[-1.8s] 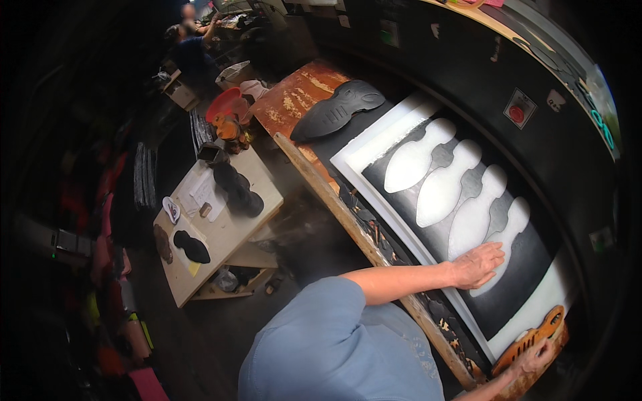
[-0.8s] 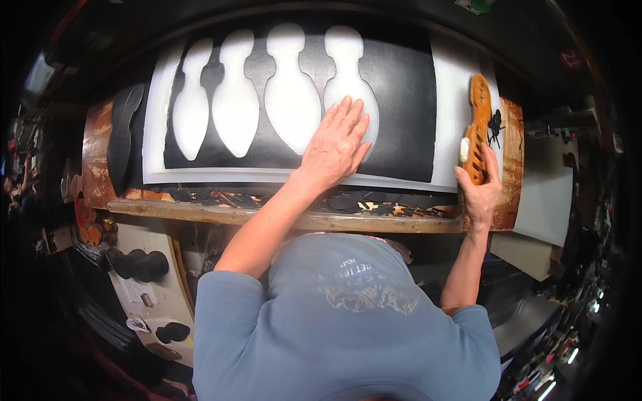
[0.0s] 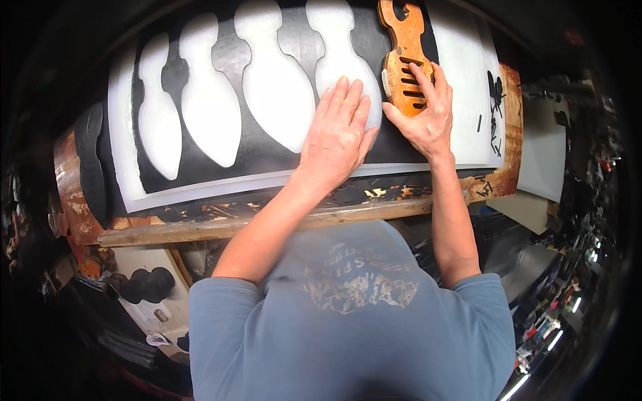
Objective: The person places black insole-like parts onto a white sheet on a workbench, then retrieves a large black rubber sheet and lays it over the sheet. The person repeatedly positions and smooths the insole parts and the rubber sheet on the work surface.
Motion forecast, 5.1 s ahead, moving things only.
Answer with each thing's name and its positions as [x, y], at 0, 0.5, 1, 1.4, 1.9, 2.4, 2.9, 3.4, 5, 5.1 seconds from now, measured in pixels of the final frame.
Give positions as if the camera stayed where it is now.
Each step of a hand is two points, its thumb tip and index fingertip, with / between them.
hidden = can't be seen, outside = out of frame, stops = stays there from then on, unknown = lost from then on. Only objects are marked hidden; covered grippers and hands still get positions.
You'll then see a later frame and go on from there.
orange sole-shaped cutting die: [406, 60] [406, 70] [397, 79] [393, 79] [388, 79] [384, 79] [384, 79] [405, 64] [512, 106] [515, 82]
large black rubber sheet: [298, 50] [300, 121] [300, 121] [300, 121] [300, 121] [300, 121] [300, 121] [300, 121] [285, 50] [284, 50]
black slotted rubber sole piece: hidden hidden hidden hidden hidden hidden hidden hidden [519, 108] [533, 119]
worn wooden sliding press table: [326, 213] [326, 213] [340, 210] [342, 198] [363, 187] [357, 185] [361, 195] [339, 207] [330, 212] [330, 212]
left hand: [370, 131]/[367, 99] [347, 153]/[353, 141] [328, 195]/[323, 199] [318, 183]/[308, 196] [314, 173]/[298, 187] [316, 178]/[299, 190] [327, 196]/[314, 204] [337, 204]/[332, 203] [356, 71]/[362, 47] [357, 72]/[362, 47]
right hand: [388, 106]/[412, 66] [403, 117]/[434, 82] [408, 119]/[430, 94] [500, 110]/[498, 114] [421, 160]/[422, 168] [420, 163]/[419, 171] [431, 162]/[428, 171] [383, 114]/[423, 69] [544, 121]/[521, 91] [559, 141]/[541, 103]

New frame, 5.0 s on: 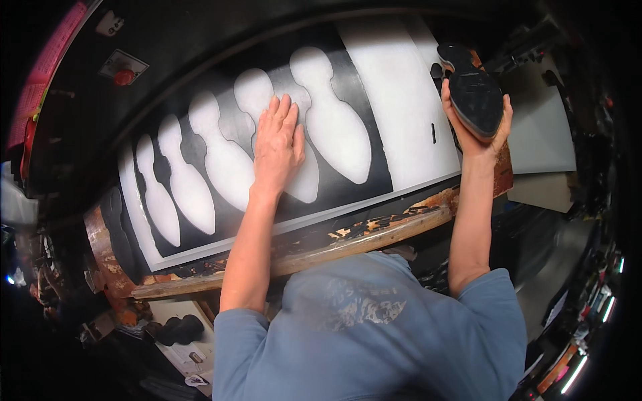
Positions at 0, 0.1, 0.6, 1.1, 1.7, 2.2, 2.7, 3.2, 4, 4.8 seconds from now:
orange sole-shaped cutting die: [471, 95] [459, 69] [469, 92] [403, 95] [406, 106] [406, 108] [407, 109] [416, 105] [362, 108] [344, 102]
large black rubber sheet: [241, 125] [240, 125] [242, 126] [240, 128] [241, 125] [239, 126] [238, 126] [241, 129] [197, 151] [197, 151]
black slotted rubber sole piece: [475, 95] [489, 101] [473, 94] hidden hidden hidden hidden hidden [351, 131] [123, 224]
left hand: [296, 128]/[294, 105] [297, 129]/[293, 105] [301, 127]/[297, 105] [302, 127]/[296, 105] [303, 125]/[298, 104] [301, 126]/[295, 105] [301, 125]/[297, 104] [310, 123]/[298, 101] [338, 196]/[340, 168] [123, 259]/[123, 256]
right hand: [505, 97]/[473, 75] [525, 113]/[493, 79] [498, 96]/[471, 75] [388, 132]/[415, 106] [425, 123]/[444, 102] [427, 116]/[427, 109] [434, 116]/[438, 106] [412, 129]/[420, 98] [380, 137]/[351, 127] [348, 156]/[348, 115]

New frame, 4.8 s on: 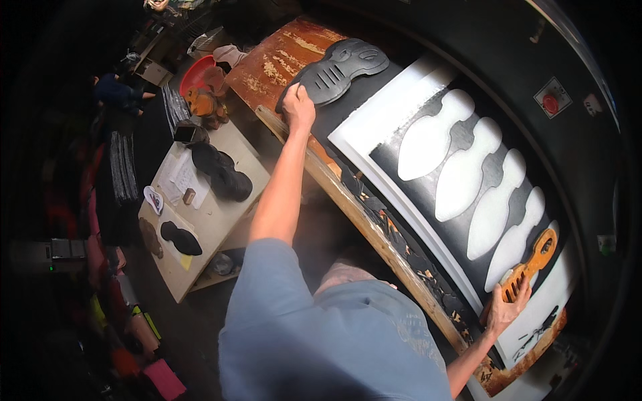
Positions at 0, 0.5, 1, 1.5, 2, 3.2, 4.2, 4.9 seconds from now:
orange sole-shaped cutting die: [530, 266] [532, 267] [531, 291] [545, 302] [544, 300] [551, 287] stops
large black rubber sheet: [490, 172] [490, 172] [490, 172] [509, 217] [513, 241] [467, 199] [472, 218] [472, 218]
left hand: [302, 85]/[300, 82] [406, 165]/[407, 142] [469, 279]/[479, 270] [464, 263]/[465, 250] [442, 301]/[433, 297] [402, 292]/[400, 285] [325, 319]/[326, 320] [329, 316]/[330, 317]
right hand: [500, 288]/[526, 275] [501, 291]/[527, 278] [517, 310]/[537, 295] [526, 310]/[547, 303] [527, 307]/[549, 301] [539, 295]/[553, 291] stops

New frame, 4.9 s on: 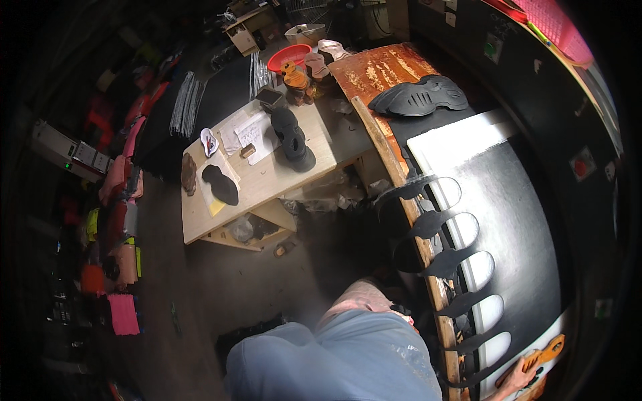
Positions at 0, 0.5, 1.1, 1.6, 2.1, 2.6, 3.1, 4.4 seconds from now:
orange sole-shaped cutting die: [540, 357] [539, 356] [539, 356] [538, 361] [533, 279] [508, 172] [502, 170] [490, 171]
large black rubber sheet: [502, 236] [502, 236] [502, 236] [502, 236] [503, 218] [517, 219] [515, 221] [493, 254]
worn wooden sliding press table: [424, 249] [424, 249] [424, 249] [424, 249] [424, 249] [424, 249] [424, 249] [404, 224]
left hand: [328, 314]/[327, 315] [329, 314]/[329, 316] [331, 312]/[330, 314] [337, 229]/[338, 235] [471, 173]/[479, 161] [467, 176]/[480, 159] [466, 179]/[482, 160] [448, 191]/[462, 181]
right hand: [527, 360]/[540, 361] [526, 360]/[540, 360] [525, 358]/[540, 359] [524, 364]/[537, 362] [513, 297]/[534, 290] [484, 188]/[507, 184] [472, 189]/[505, 175] [481, 232]/[505, 230]

